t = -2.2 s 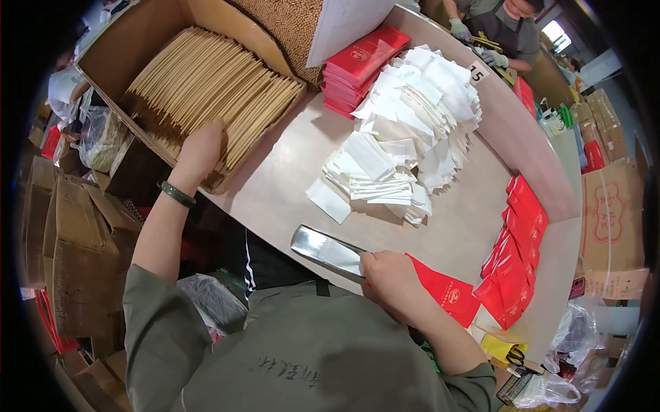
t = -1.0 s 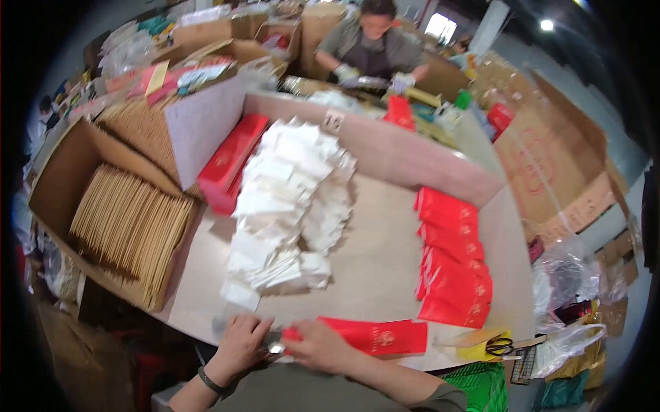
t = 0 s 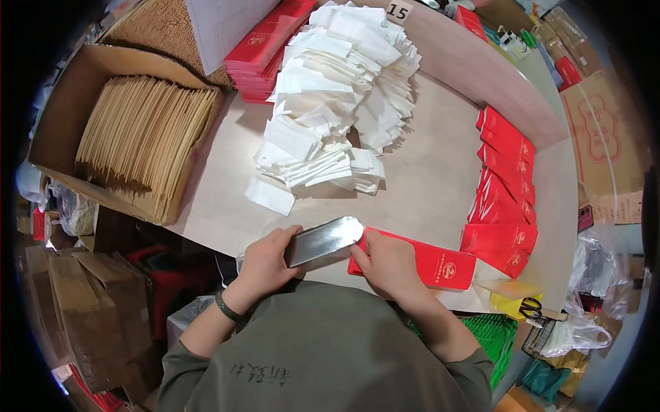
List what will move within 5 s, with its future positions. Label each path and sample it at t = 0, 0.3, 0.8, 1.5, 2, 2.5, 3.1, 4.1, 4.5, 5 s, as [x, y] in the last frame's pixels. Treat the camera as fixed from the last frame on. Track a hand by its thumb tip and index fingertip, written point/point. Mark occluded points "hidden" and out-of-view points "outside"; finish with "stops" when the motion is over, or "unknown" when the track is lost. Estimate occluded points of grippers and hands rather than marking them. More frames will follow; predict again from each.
metal scoop guide: [307, 245] [303, 246] [296, 244] [291, 244] [291, 244] [291, 244] [291, 244] [318, 236] [300, 236] [293, 244]
folded white napkin: [270, 196] [270, 196] [270, 196] [300, 244] [304, 245] hidden hidden hidden hidden hidden
red paper sleeve: [416, 261] [416, 258] [410, 256] [405, 254] [404, 260] [396, 259] [401, 264] [525, 181] [525, 181] hidden
left hand: [300, 264]/[301, 230] [296, 268]/[295, 228] [314, 267]/[325, 231] [148, 159]/[147, 152] [243, 249]/[247, 247] [294, 239]/[288, 232] [330, 271]/[319, 232] [299, 258]/[296, 230] [282, 262]/[282, 224] [287, 265]/[298, 225]
right hand: [360, 247]/[370, 248] [358, 246]/[368, 247] [335, 249]/[344, 249] [331, 249]/[337, 246] [341, 274]/[348, 256] [327, 264]/[331, 243] [327, 264]/[326, 246] [359, 248]/[373, 250] [340, 246]/[347, 241] [337, 242]/[345, 241]

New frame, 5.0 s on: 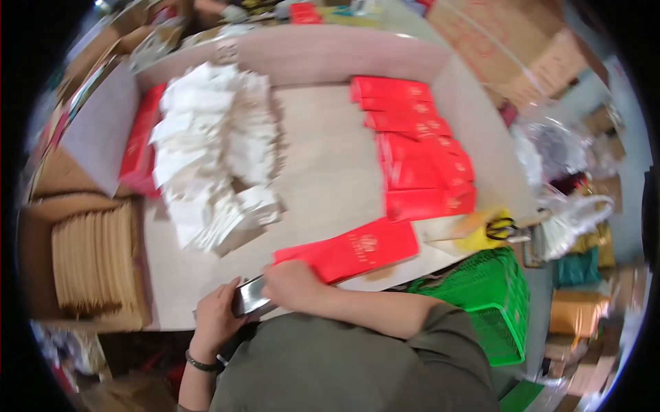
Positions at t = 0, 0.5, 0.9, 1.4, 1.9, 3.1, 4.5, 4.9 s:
folded white napkin: hidden hidden hidden hidden hidden [220, 253] [254, 294] hidden
small stack of white napkins: hidden hidden hidden hidden [196, 121] [234, 255] stops
red paper sleeve: [349, 252] [359, 256] [348, 258] [326, 266] [326, 266] [326, 266] [329, 270] [325, 271]
pile of filled red sleeves: [412, 147] [406, 151] [415, 147] [399, 111] [390, 118] stops
left hand: [249, 318]/[238, 282] [327, 293]/[330, 247] [311, 299]/[311, 252] [237, 220]/[224, 178] [186, 145]/[186, 118] [120, 277]/[120, 278] [247, 305]/[239, 304] [245, 292]/[241, 284]
right hand: [276, 279]/[284, 274] [447, 158]/[449, 145] [437, 220]/[430, 165] [372, 135]/[391, 104] [285, 214]/[276, 188] [237, 251]/[238, 240] [292, 308]/[285, 293] [286, 305]/[278, 290]

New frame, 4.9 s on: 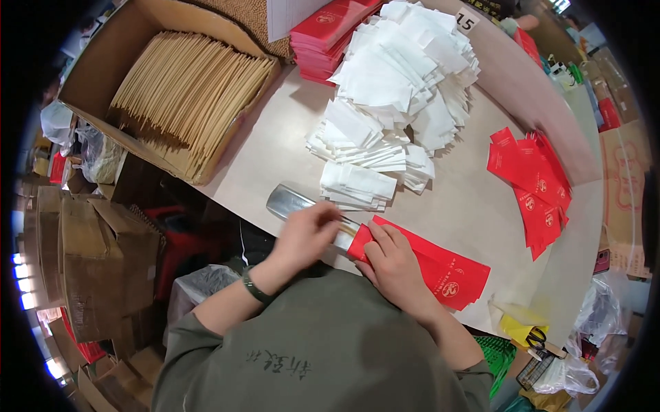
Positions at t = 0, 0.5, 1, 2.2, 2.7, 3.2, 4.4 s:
metal scoop guide: [315, 219] [337, 225] [373, 226] [327, 227] [327, 227] [319, 208] [319, 208]
folded white napkin: hidden hidden hidden hidden hidden [358, 181] [342, 223]
red paper sleeve: [423, 264] [463, 236] [523, 245] stops
left hand: [338, 226]/[337, 215] [314, 245]/[315, 216] [350, 261]/[343, 241] [306, 249]/[308, 213] [304, 252]/[308, 216] [268, 153]/[261, 124] [288, 207]/[287, 206]
right hand: [362, 264]/[370, 248] [404, 252]/[407, 240] [378, 252]/[397, 239] [361, 246]/[382, 253] [373, 242]/[383, 248] [386, 192]/[396, 195] [368, 259]/[385, 245]

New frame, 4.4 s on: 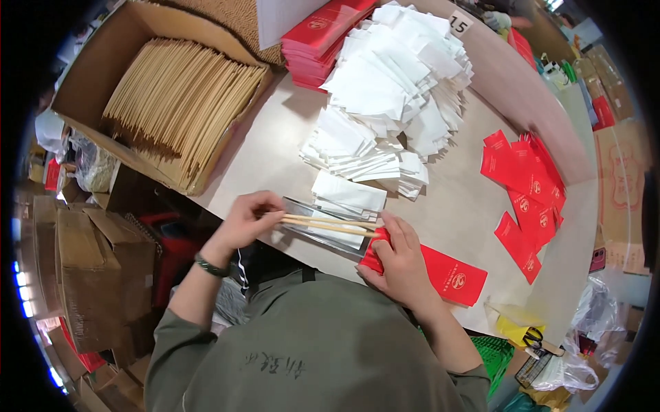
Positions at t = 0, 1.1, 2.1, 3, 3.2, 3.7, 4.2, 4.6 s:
metal scoop guide: [323, 229] [323, 229] [323, 229] [375, 271] [408, 298] [331, 242] [313, 229] [313, 229]
pair of wooden chopsticks: [328, 225] [349, 226] hidden hidden hidden hidden hidden hidden
red paper sleeve: [427, 269] [424, 261] [426, 262] [523, 249] stops
red paper sleeve: hidden hidden hidden hidden [435, 270] [432, 268] [421, 267] [421, 267]
left hand: [283, 217]/[281, 215] [335, 226]/[337, 219] [377, 243]/[371, 218] [346, 295]/[361, 266] [363, 306]/[373, 287] [311, 258]/[322, 223] [204, 132]/[197, 125] [192, 133]/[191, 127]
right hand: [364, 266]/[381, 252] [374, 262]/[389, 251] [375, 264]/[383, 254] [408, 270]/[419, 242] [380, 277]/[386, 243] [376, 246]/[384, 251] [382, 198]/[387, 191] [383, 205]/[389, 193]

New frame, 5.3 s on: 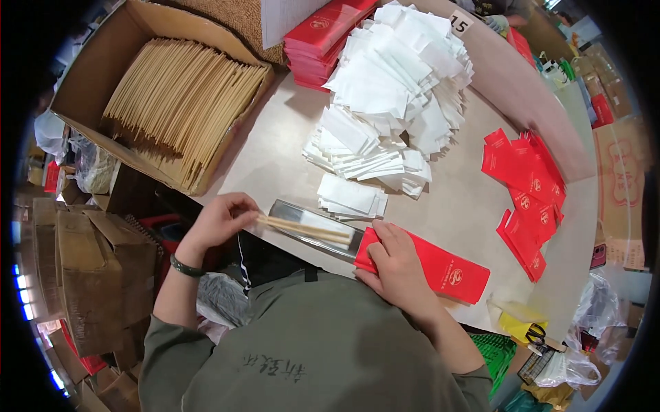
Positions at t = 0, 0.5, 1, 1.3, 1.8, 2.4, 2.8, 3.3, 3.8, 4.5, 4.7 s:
metal scoop guide: [319, 231] [319, 231] [332, 216] [410, 298] [330, 247] [321, 233] [321, 233] [321, 233] [321, 233] [335, 244] [334, 242]
pair of wooden chopsticks: [303, 229] [346, 234] hidden hidden hidden hidden hidden hidden hidden hidden hidden
pair of wooden chopsticks: hidden hidden hidden hidden hidden hidden [170, 91] [295, 234] [313, 236] hidden hidden
folded white napkin: hidden hidden hidden hidden hidden [349, 198] [335, 239] [333, 238] [341, 239] hidden hidden
red paper sleeve: [425, 265] [423, 264] [523, 249] stops
red paper sleeve: hidden hidden hidden [439, 267] [437, 264] [426, 266] [426, 266] [428, 269] [427, 267] [436, 271] [465, 255]
left hand: [256, 214]/[255, 214] [339, 230]/[341, 215] [313, 249]/[304, 224] [367, 303]/[390, 276] [310, 262]/[320, 229] [202, 140]/[197, 136] [182, 142]/[187, 134] [246, 227]/[258, 223] [272, 225]/[280, 221] [335, 254]/[346, 221] [309, 248]/[316, 219]
right hand: [362, 265]/[374, 251] [361, 260]/[368, 240] [438, 236]/[455, 235] [382, 268]/[390, 246] [381, 244]/[389, 250] [367, 213]/[375, 211] [364, 252]/[370, 246] [366, 275]/[381, 262] [364, 274]/[377, 262] [372, 267]/[371, 252] [403, 249]/[412, 247]

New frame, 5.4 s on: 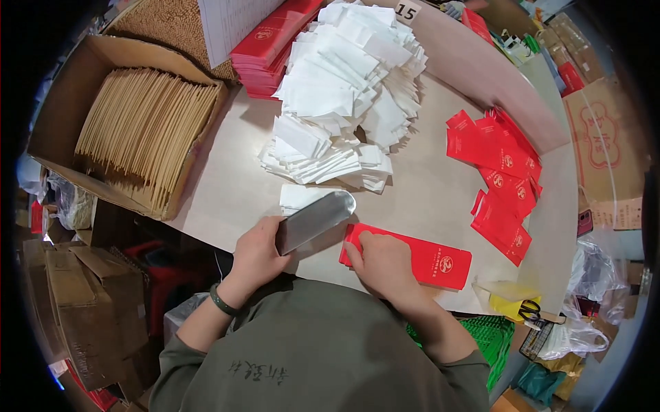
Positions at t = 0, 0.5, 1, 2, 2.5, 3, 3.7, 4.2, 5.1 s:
metal scoop guide: [306, 227] [270, 246] [270, 246] [270, 246] [297, 241] [374, 299] [289, 248] [283, 244] [283, 244]
folded white napkin: hidden hidden hidden hidden hidden [313, 204] [313, 204] [307, 212] [302, 240]
red paper sleeve: [409, 256] [401, 259] [396, 260] [391, 259] [408, 261] [497, 240] stops
red paper sleeve: hidden hidden hidden hidden hidden [410, 258] [403, 258] [397, 262] [396, 259]
left hand: [292, 251]/[285, 226] [275, 231]/[271, 198] [159, 163]/[158, 160] [307, 244]/[302, 235] [308, 255]/[312, 222] [341, 307]/[348, 286] [298, 267]/[309, 229] [167, 165]/[162, 161] [278, 249]/[277, 243]
right hand: [350, 245]/[366, 252] [325, 231]/[332, 229] [329, 205]/[333, 200] [330, 267]/[336, 247] [339, 261]/[338, 245] [357, 263]/[364, 242] [326, 253]/[336, 254] [326, 225]/[335, 223] [328, 270]/[338, 255]

